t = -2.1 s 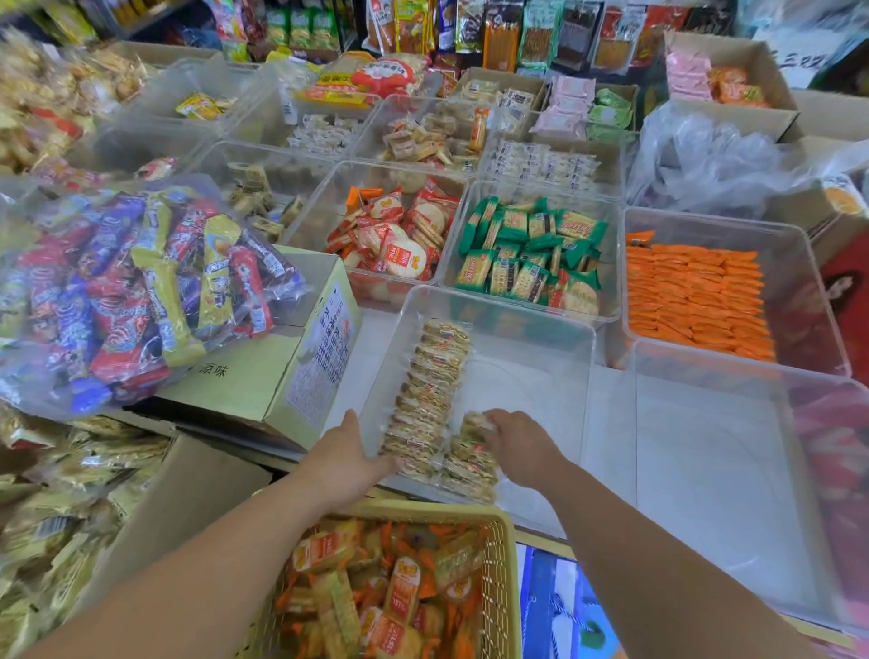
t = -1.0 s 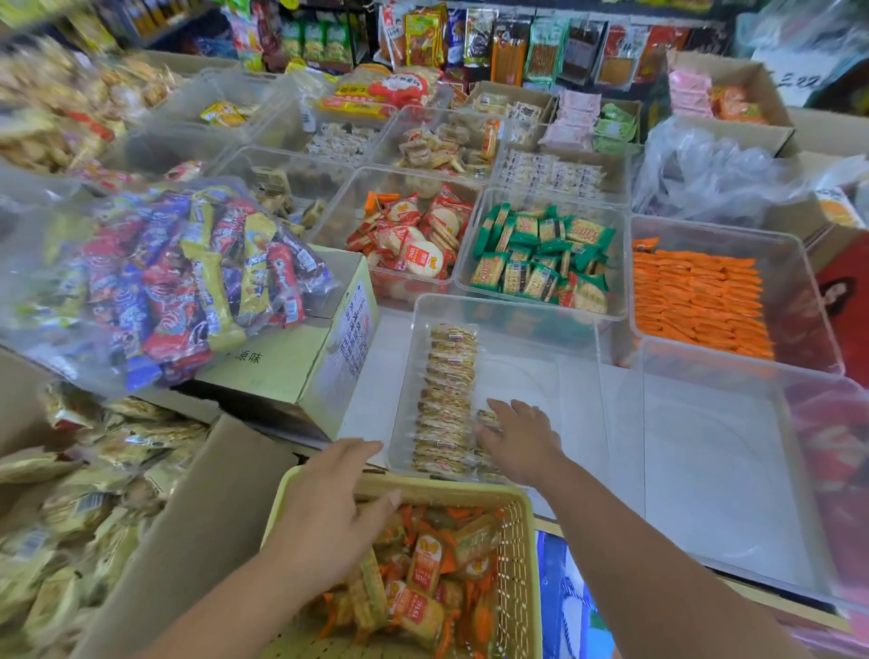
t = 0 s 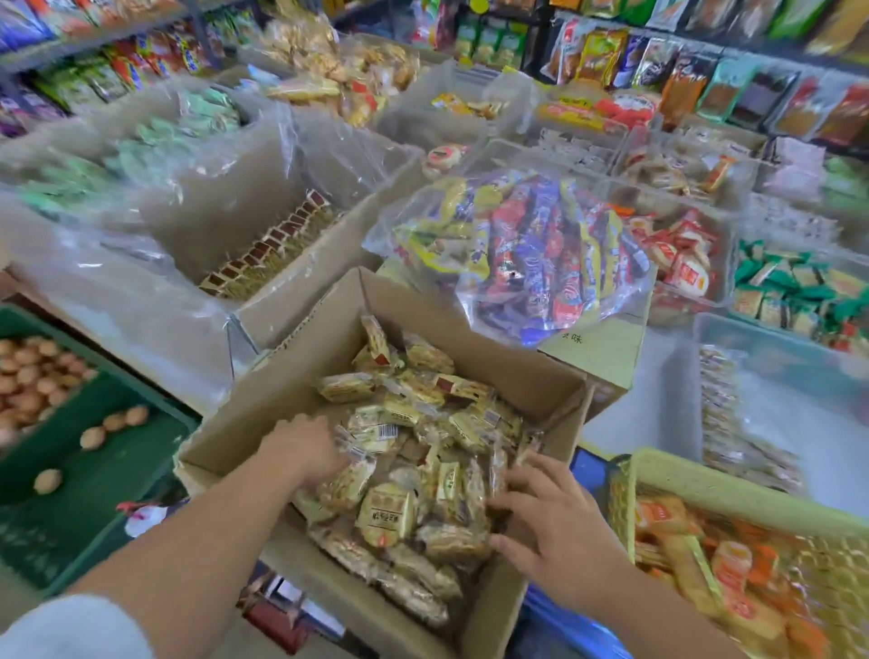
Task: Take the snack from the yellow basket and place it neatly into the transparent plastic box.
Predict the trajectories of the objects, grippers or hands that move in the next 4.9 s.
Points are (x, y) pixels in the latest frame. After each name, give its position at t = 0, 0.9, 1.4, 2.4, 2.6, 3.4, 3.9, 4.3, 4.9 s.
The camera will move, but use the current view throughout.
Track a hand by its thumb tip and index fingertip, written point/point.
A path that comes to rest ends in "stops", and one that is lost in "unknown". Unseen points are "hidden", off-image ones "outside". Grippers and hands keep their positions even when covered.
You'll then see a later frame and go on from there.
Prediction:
pale yellow cracker packet: hidden hidden hidden (711, 507) (814, 526) (812, 421) (749, 441) (744, 442) hidden
pale yellow cracker packet: hidden hidden hidden (681, 636) (780, 637) (736, 451) (739, 451) (745, 444) (810, 471)
pale yellow cracker packet: (348, 481) (366, 493) (393, 511) (662, 543) (762, 549) (722, 423) (724, 433) (730, 426) (776, 444)
left hand: (354, 451)/(317, 429) (354, 515)/(370, 484) (390, 532)/(383, 482) (727, 581)/(652, 519) (837, 573)/(744, 532) (743, 425)/(726, 426) (741, 432)/(715, 411) (752, 427)/(721, 411) (791, 434)/(770, 435)
right hand: (487, 534)/(485, 494) (486, 532)/(483, 493) (485, 532)/(484, 494) (734, 543)/(731, 487) (818, 565)/(831, 525) (815, 426)/(833, 425) (764, 442)/(738, 432) (754, 439)/(731, 429) (848, 471)/(835, 423)

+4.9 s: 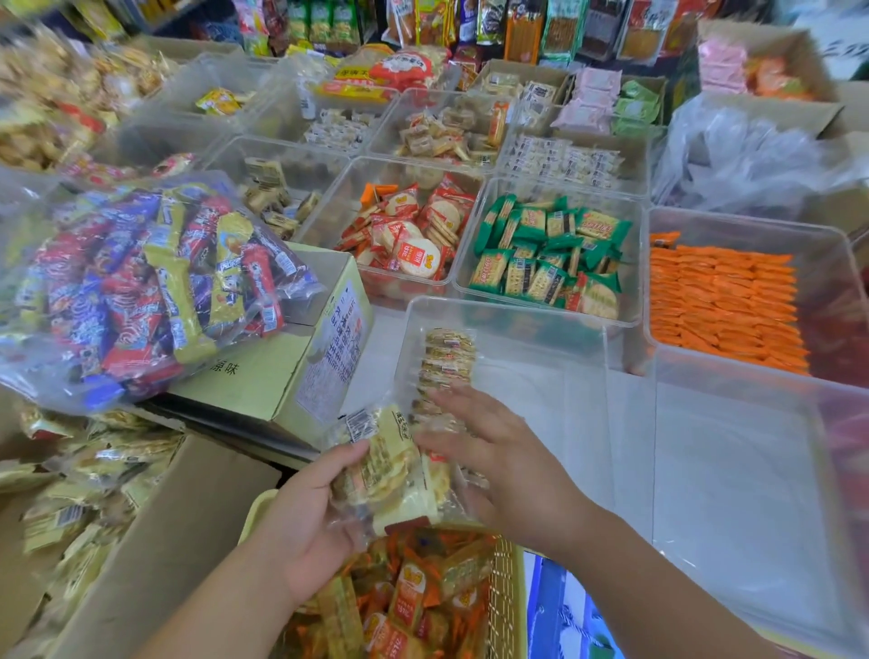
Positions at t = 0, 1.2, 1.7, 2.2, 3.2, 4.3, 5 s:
pale yellow cracker packet: (424, 482) (491, 413) (494, 408) (494, 408) (494, 408) hidden hidden
pale yellow cracker packet: (375, 462) (378, 454) (396, 426) (451, 471) (489, 390) (394, 444) hidden
left hand: (371, 452)/(394, 446) (385, 437)/(352, 416) (395, 452)/(392, 432) (425, 506)/(437, 450) (414, 474)/(376, 414) (108, 568)/(111, 534) outside/(52, 620)
right hand: (456, 475)/(418, 427) (504, 409)/(491, 397) (487, 401)/(490, 369) (470, 467)/(467, 440) (504, 380)/(494, 378) (129, 579)/(163, 520) (9, 632)/(75, 576)

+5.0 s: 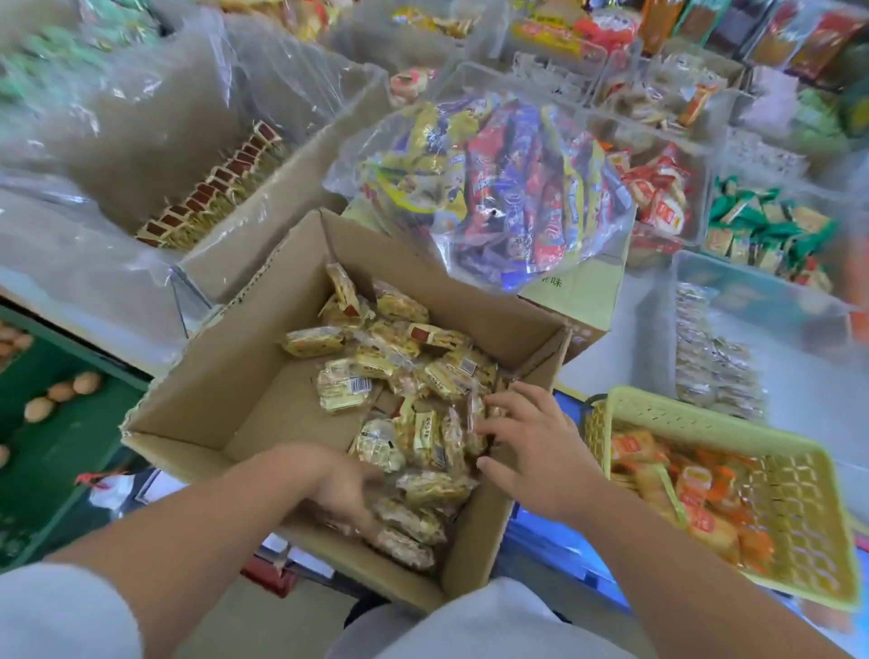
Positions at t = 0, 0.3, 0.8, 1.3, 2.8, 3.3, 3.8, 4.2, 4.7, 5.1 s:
pale yellow cracker packet: hidden hidden hidden hidden hidden (430, 481) (557, 445) (836, 487) outside outside
pale yellow cracker packet: hidden hidden (417, 547) (417, 547) (416, 535) (366, 449) (463, 464) (662, 485) (791, 482) outside
pale yellow cracker packet: hidden hidden hidden hidden hidden (405, 463) (496, 439) (685, 457) (815, 511) outside
left hand: (380, 543)/(380, 470) (426, 567)/(412, 485) (409, 534)/(386, 489) (383, 548)/(371, 493) (391, 528)/(444, 497) (359, 492)/(370, 402) (520, 519)/(468, 424) (710, 526)/(643, 454) (860, 501)/(759, 446) outside/(860, 392)
right hand: (478, 457)/(473, 429) (479, 453)/(478, 428) (481, 450)/(477, 424) (482, 452)/(478, 426) (483, 456)/(478, 428) (475, 434)/(471, 417) (558, 457)/(541, 426) (804, 498)/(812, 473) outside outside

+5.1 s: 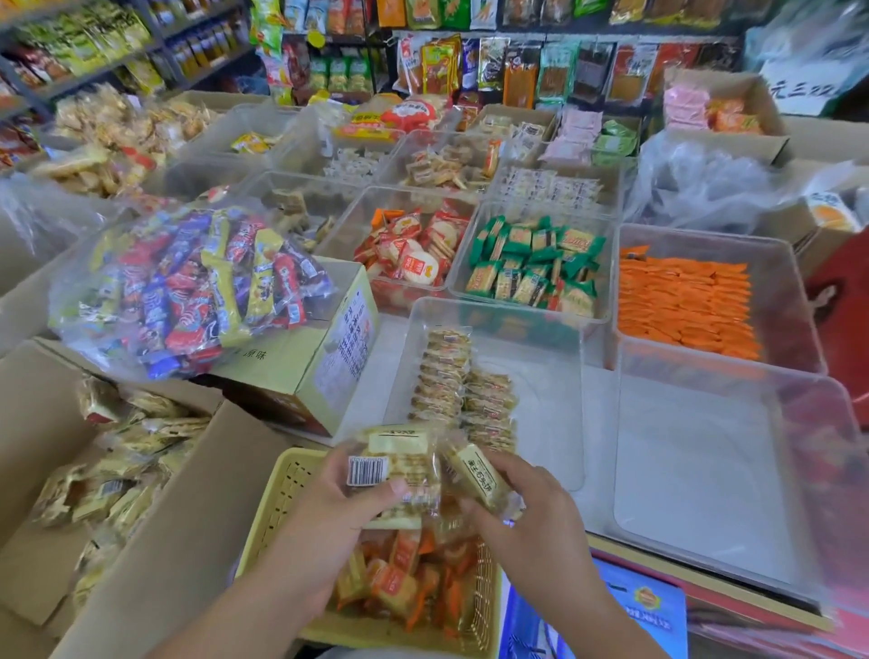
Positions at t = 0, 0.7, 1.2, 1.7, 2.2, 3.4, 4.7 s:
pale yellow cracker packet: (478, 476) (502, 426) (505, 348) (487, 373) (484, 371) (495, 368) (495, 368)
pale yellow cracker packet: (394, 473) (420, 387) (409, 389) (407, 387) (409, 390) (482, 445) (506, 340)
pale yellow cracker packet: (399, 503) (423, 411) (416, 404) (413, 398) (415, 402) (400, 435) (407, 387)
left hand: (408, 482)/(369, 423) (426, 398)/(407, 358) (415, 390)/(399, 365) (419, 390)/(397, 358) (416, 391)/(395, 367) (404, 425)/(395, 413) (398, 382)/(402, 372)
right hand: (462, 506)/(469, 452) (516, 423)/(524, 391) (529, 357)/(514, 341) (479, 366)/(480, 362) (470, 370)/(475, 356) (506, 467)/(518, 443) (525, 343)/(509, 329)

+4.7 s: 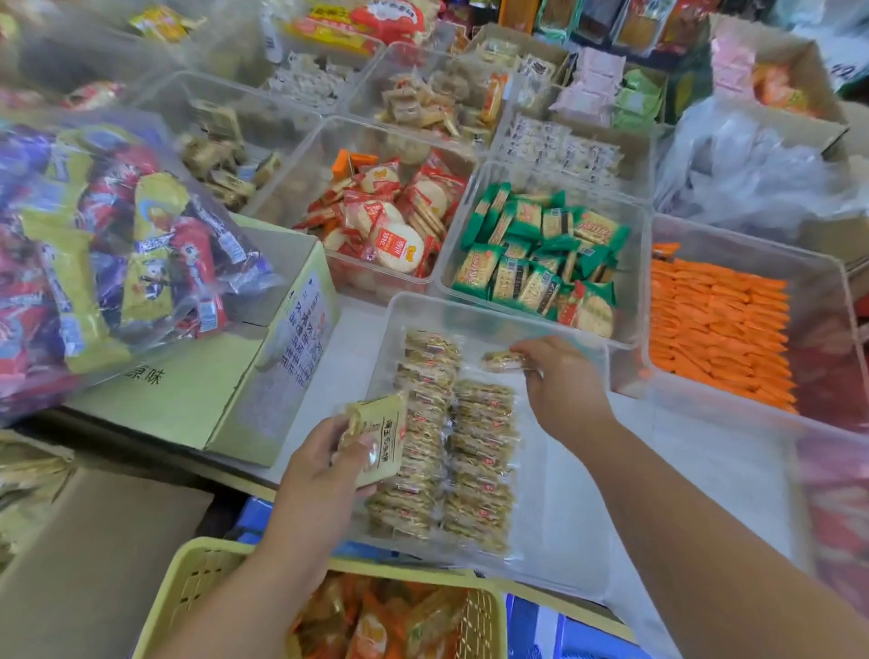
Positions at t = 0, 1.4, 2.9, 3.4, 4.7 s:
pale yellow cracker packet: (508, 361) (491, 372) (491, 372) (491, 372) hidden
pale yellow cracker packet: (377, 438) (424, 474) (492, 362) (500, 357) (500, 357)
left hand: (366, 433)/(372, 419) (387, 423)/(429, 439) (428, 488)/(359, 384) (427, 490)/(359, 384) (307, 581)/(295, 518)
right hand: (536, 373)/(515, 350) (487, 495)/(447, 450) (461, 382)/(484, 350) (559, 379)/(549, 376) (480, 531)/(494, 482)

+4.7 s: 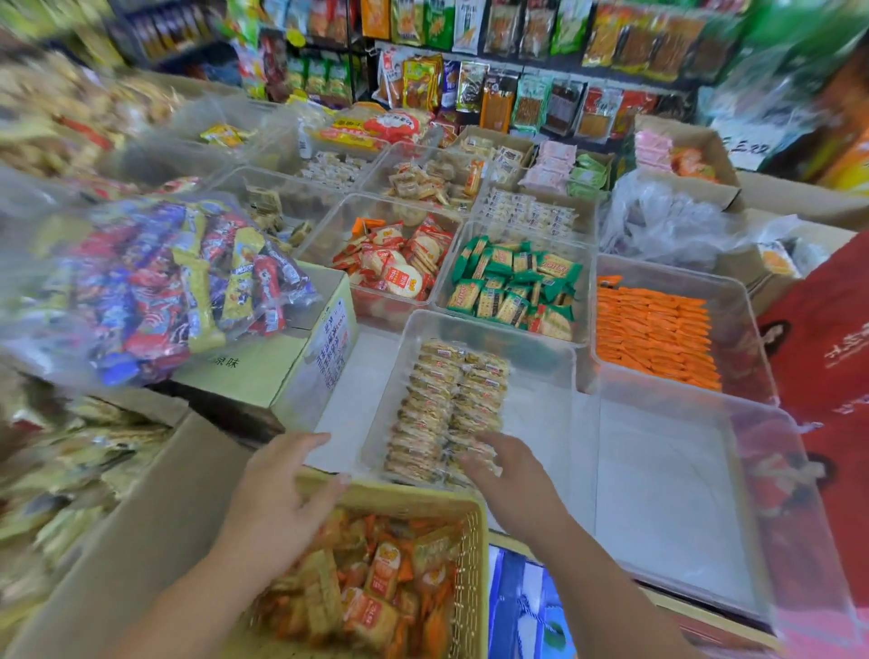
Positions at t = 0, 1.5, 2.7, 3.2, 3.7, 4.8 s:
pale yellow cracker packet: hidden hidden (190, 604) (526, 530) (516, 527) (523, 473)
bunch of pale yellow cracker packets: hidden (115, 549) (125, 614) (387, 597) (433, 540) (403, 441)
left hand: (342, 482)/(334, 442) (131, 549)/(110, 498) (90, 626)/(203, 545) (411, 627)/(383, 539) (459, 550)/(436, 498) (414, 440)/(396, 419)
right hand: (461, 450)/(473, 429) outside/(50, 553) (161, 649)/(193, 549) (559, 525)/(523, 539) (500, 566)/(508, 514) (550, 465)/(527, 461)

